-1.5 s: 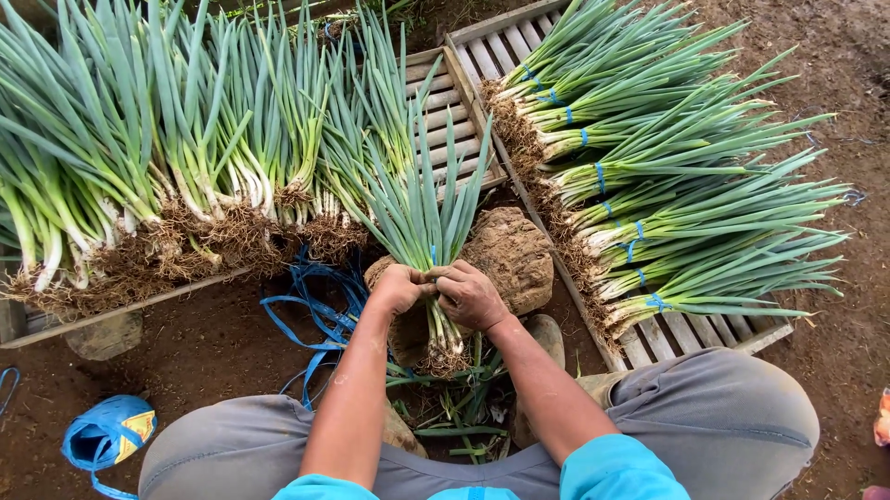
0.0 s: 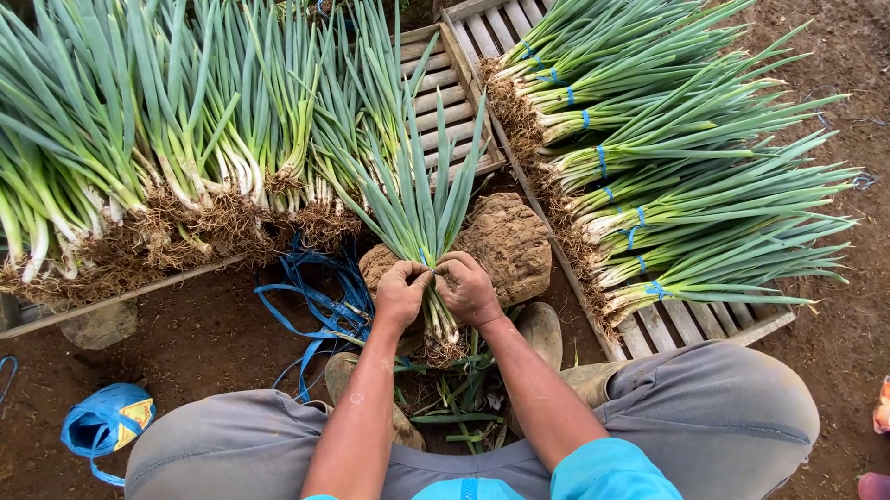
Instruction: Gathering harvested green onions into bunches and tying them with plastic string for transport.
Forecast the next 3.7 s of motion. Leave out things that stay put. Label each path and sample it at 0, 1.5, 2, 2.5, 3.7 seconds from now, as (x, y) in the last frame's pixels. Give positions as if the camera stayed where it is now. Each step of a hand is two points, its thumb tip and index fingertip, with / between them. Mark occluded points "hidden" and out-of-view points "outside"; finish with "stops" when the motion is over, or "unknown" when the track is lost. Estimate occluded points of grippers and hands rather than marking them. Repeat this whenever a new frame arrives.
green onion bunch tied with blue string: (423, 233) (414, 234) (419, 229) (509, 212) (662, 168)
left hand: (432, 277)/(431, 275) (414, 229)/(430, 232) (453, 240)/(411, 230) (536, 247)/(497, 197) (520, 203)/(513, 211)
right hand: (439, 273)/(438, 273) (443, 290)/(433, 267) (435, 312)/(448, 291) (524, 210)/(544, 203) (782, 96)/(781, 96)

